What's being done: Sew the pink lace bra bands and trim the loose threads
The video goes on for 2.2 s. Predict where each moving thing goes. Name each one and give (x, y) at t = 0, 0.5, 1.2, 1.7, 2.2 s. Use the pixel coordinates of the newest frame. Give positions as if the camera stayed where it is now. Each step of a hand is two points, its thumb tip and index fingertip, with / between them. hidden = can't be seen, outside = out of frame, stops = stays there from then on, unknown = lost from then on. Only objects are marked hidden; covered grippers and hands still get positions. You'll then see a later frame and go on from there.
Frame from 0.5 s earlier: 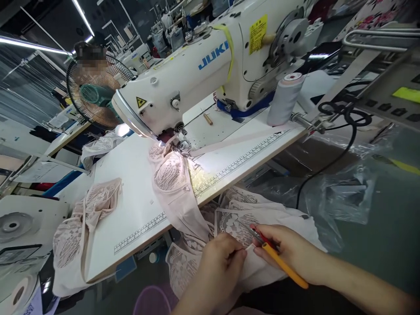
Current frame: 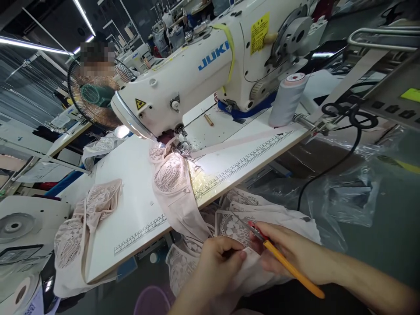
scissors with orange and red handles: (270, 247) (267, 250) (262, 250) stops
pink lace bra: (249, 255) (238, 253) (235, 253) stops
left hand: (243, 254)/(248, 258) (224, 248)/(224, 252) (223, 246)/(218, 247) stops
right hand: (259, 261)/(266, 247) (257, 274)/(273, 248) (256, 263)/(268, 250) (256, 261)/(269, 251) (256, 259)/(269, 256)

